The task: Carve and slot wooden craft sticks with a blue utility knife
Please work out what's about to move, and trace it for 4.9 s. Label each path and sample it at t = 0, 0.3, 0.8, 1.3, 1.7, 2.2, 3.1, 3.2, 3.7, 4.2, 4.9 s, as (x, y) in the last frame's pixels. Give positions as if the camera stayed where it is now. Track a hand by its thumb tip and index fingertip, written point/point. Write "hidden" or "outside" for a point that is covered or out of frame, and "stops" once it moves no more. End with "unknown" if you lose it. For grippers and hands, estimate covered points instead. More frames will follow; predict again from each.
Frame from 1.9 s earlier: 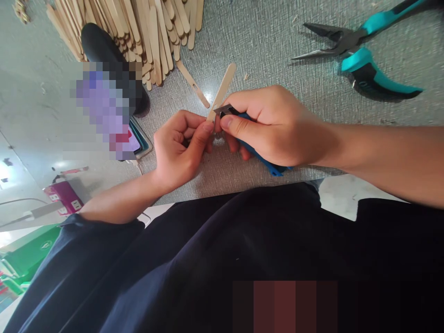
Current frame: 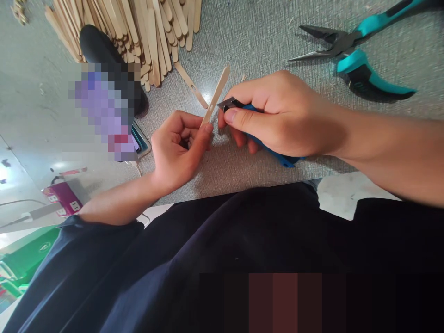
slotted wooden craft stick: (216, 96) (218, 100) (228, 107) (227, 105) (223, 112) (212, 98) (218, 104) (219, 104) (219, 102) (219, 103) (215, 104)
blue utility knife: (258, 131) (257, 130) (257, 128) (259, 119) (260, 114) (256, 130) (249, 146) (250, 145) (251, 141) stops
left hand: (215, 122)/(203, 131) (215, 120)/(205, 136) (208, 122)/(208, 135) (220, 131)/(204, 151) (218, 137)/(203, 159) (203, 124)/(204, 152) (214, 132)/(203, 154) (211, 127)/(206, 152) stops
right hand: (218, 120)/(228, 134) (217, 119)/(230, 134) (217, 124)/(232, 138) (208, 126)/(223, 113) (204, 122)/(235, 113) (211, 93)/(233, 118) (211, 128)/(226, 143) (213, 128)/(227, 143) (216, 126)/(227, 143) (210, 124)/(222, 136) (215, 125)/(222, 139)

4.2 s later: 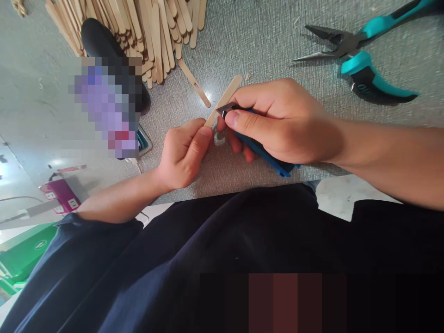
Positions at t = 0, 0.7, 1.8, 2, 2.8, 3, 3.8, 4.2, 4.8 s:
blue utility knife: (257, 142) (254, 141) (262, 145) (262, 148) (264, 152) (265, 152) (256, 139) (258, 133) (264, 116)
left hand: (215, 127)/(205, 155) (214, 126)/(206, 153) (212, 125)/(215, 139) (213, 127)/(218, 136) (225, 131)/(213, 151) (225, 131)/(212, 155) (217, 122)/(218, 141) (217, 122)/(216, 133) (224, 126)/(217, 138)
right hand: (214, 122)/(226, 134) (218, 123)/(225, 138) (221, 121)/(231, 137) (222, 122)/(227, 139) (212, 130)/(230, 144) (208, 133)/(230, 145) (219, 123)/(229, 138) (222, 115)/(225, 125) (228, 99)/(237, 101)

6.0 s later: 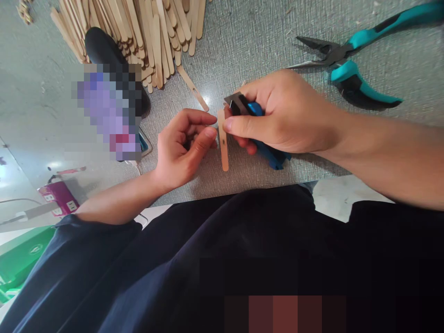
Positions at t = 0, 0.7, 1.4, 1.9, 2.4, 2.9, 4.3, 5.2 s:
slotted wooden craft stick: (223, 140) (211, 117) (224, 105) (232, 143) (232, 155) (234, 165) (239, 163) (238, 166)
blue utility knife: (257, 130) (269, 119) (341, 40) (292, 96) (264, 129) (246, 150) hidden hidden
left hand: (218, 136)/(216, 126) (188, 107)/(179, 118) (200, 127)/(200, 131) (205, 140)/(203, 147) (215, 151)/(207, 152) (218, 157)/(208, 155) (216, 150)/(209, 157) (220, 158)/(209, 159)
right hand: (220, 128)/(233, 134) (224, 120)/(237, 125) (248, 98)/(271, 73) (235, 138)/(235, 144) (227, 145)/(235, 149) (230, 149)/(233, 153) (228, 149)/(240, 153) (232, 153)/(245, 157)

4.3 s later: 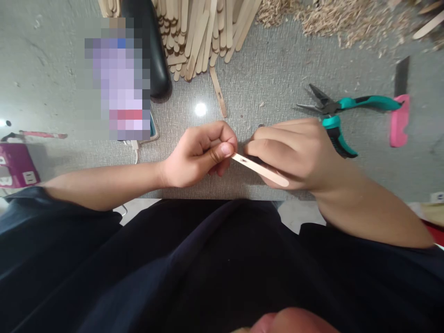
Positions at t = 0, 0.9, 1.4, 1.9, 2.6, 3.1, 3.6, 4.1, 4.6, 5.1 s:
slotted wooden craft stick: (259, 169) (259, 172) (261, 170) (266, 144) (260, 169) (261, 143) (261, 176) (259, 168) (263, 159) (265, 155)
left hand: (244, 152)/(226, 158) (247, 160)/(227, 160) (245, 159)/(227, 161) (242, 165)/(231, 162) (245, 163)/(226, 161) (237, 164)/(225, 164) (239, 159)/(230, 167) (238, 159)/(224, 165) (236, 168)/(223, 165) (236, 162)/(222, 163)
right hand: (242, 155)/(248, 162) (246, 160)/(251, 166) (248, 153)/(254, 164) (251, 145)/(254, 159) (247, 155)/(254, 165) (250, 148)/(253, 159) (245, 166)/(251, 169) (248, 154)/(246, 167) (245, 152)/(246, 162) (246, 150)/(244, 156)

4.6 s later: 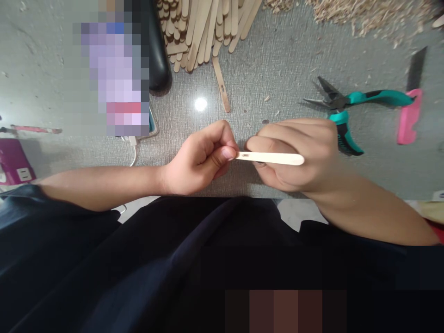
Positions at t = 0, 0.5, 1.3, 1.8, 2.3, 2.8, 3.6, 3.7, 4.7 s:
slotted wooden craft stick: (268, 157) (271, 153) (264, 169) (261, 174) (261, 176) (261, 173) (267, 162) (267, 159) (260, 172)
left hand: (240, 167)/(225, 162) (241, 160)/(224, 161) (243, 155)/(228, 162) (245, 154)/(233, 163) (242, 156)/(232, 165) (243, 154)/(226, 162) (246, 148)/(226, 160) (247, 148)/(227, 156) (249, 157)/(226, 159)
right hand: (248, 149)/(249, 160) (250, 147)/(247, 153) (249, 150)/(251, 159) (249, 154)/(253, 162) (244, 157)/(248, 165) (247, 156)/(246, 162) (249, 149)/(250, 157) (248, 148)/(251, 158) (245, 161)/(252, 167)

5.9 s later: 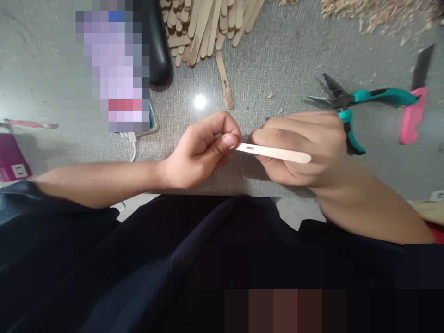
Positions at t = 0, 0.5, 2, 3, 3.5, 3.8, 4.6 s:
slotted wooden craft stick: (272, 153) (271, 158) (272, 151) (262, 109) (262, 119) (255, 115) (248, 127)
blue utility knife: hidden hidden hidden (289, 133) (278, 140) (278, 135) (289, 134)
left hand: (255, 142)/(226, 150) (259, 148)/(230, 154) (263, 144)/(229, 149) (255, 139)/(224, 140) (260, 162)/(232, 151) (260, 155)/(228, 145) (241, 121)/(221, 139)
right hand: (252, 144)/(252, 153) (255, 145)/(253, 158) (251, 145)/(255, 155) (262, 126)/(261, 132) (255, 131)/(258, 140) (256, 127)/(255, 132) (261, 128)/(259, 129)

